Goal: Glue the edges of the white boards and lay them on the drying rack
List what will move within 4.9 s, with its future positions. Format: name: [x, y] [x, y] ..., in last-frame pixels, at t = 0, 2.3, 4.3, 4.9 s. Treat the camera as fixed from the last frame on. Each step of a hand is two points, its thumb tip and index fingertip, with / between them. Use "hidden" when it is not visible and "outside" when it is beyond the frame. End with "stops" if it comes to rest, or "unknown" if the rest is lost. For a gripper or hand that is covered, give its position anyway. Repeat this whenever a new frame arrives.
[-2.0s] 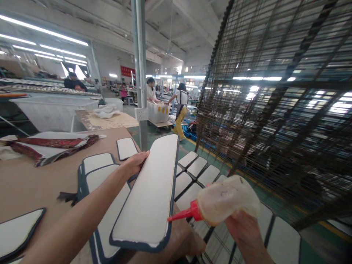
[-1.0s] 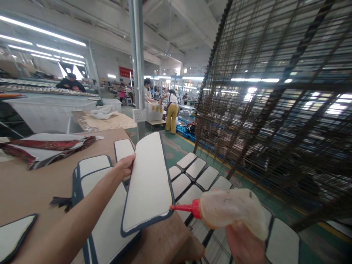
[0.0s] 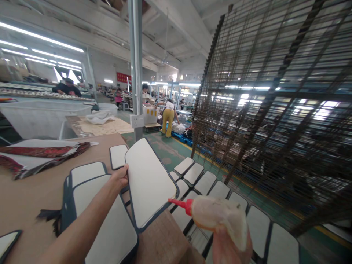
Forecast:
white board with dark edging: [149, 182] [151, 188] [120, 229] [125, 220]
translucent glue bottle with red nozzle: [213, 215] [204, 214] [241, 199] [239, 202]
left hand: [130, 162]/[134, 164] [164, 166]/[164, 170] [137, 187]/[145, 185] [136, 183]/[147, 183]
right hand: [217, 221]/[233, 210] [223, 209]/[210, 201] [258, 205]/[239, 172] [257, 207]/[245, 175]

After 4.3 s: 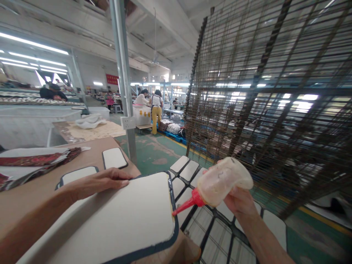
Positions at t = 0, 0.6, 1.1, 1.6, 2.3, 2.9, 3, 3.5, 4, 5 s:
white board with dark edging: [113, 224] [117, 215] [136, 202] [141, 203] [133, 209] [129, 212] [130, 212] [134, 206] [137, 197] [168, 190]
translucent glue bottle with red nozzle: [219, 183] [219, 187] [221, 182] [213, 180] [202, 183] [199, 188] [198, 189] [197, 194] [195, 199] [206, 176]
left hand: [128, 184]/[136, 182] [127, 180]/[139, 180] [133, 180]/[142, 180] [136, 180]/[143, 180] [135, 178]/[141, 180] [139, 175]/[141, 175] [140, 173]/[142, 175] [142, 167]/[144, 168] [141, 161]/[143, 163] [161, 171]/[165, 172]
right hand: [230, 185]/[219, 161] [232, 188]/[225, 164] [228, 185]/[234, 170] [220, 181]/[227, 168] [208, 183]/[212, 169] [204, 187]/[210, 168] [204, 188]/[210, 168] [203, 193]/[208, 171] [200, 200]/[203, 176] [210, 177]/[216, 168]

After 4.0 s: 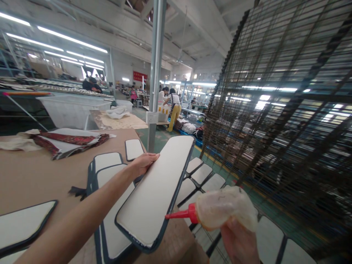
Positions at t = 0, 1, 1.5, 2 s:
white board with dark edging: [156, 191] [188, 191] [197, 190] [185, 196]
translucent glue bottle with red nozzle: [221, 208] [230, 185] [236, 192] [243, 199]
left hand: [163, 157]/[165, 159] [183, 171]/[185, 172] [192, 183]/[193, 171] [183, 185]/[185, 174]
right hand: [230, 212]/[230, 186] [236, 188]/[243, 179] unknown

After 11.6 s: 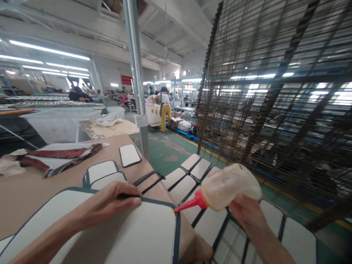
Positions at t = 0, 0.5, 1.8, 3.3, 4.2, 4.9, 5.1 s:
white board with dark edging: [105, 235] [104, 240] [111, 240] hidden [136, 217] [127, 228] [128, 226]
translucent glue bottle with red nozzle: [225, 188] [223, 192] [226, 206] [213, 175] [200, 181] [194, 192] [195, 194]
left hand: [143, 199]/[135, 212] [140, 197]/[132, 208] [136, 192]/[130, 199] unknown
right hand: [237, 192]/[227, 167] [232, 194]/[224, 170] [238, 209]/[225, 178] [220, 176]/[222, 164] [207, 182]/[208, 167] [201, 192]/[201, 175] [201, 194]/[200, 174]

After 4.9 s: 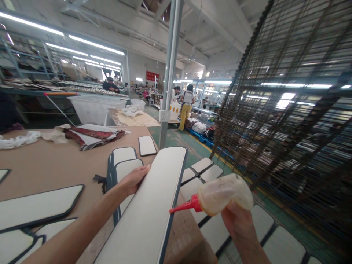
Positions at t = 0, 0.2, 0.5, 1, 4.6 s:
white board with dark edging: [147, 211] [148, 210] [149, 207] [150, 199] [158, 180]
translucent glue bottle with red nozzle: [220, 195] [220, 198] [221, 203] [222, 207] [204, 206]
right hand: [229, 197]/[228, 180] [229, 200]/[226, 179] [229, 205]/[225, 185] [228, 212]/[224, 188] [215, 200]/[203, 191]

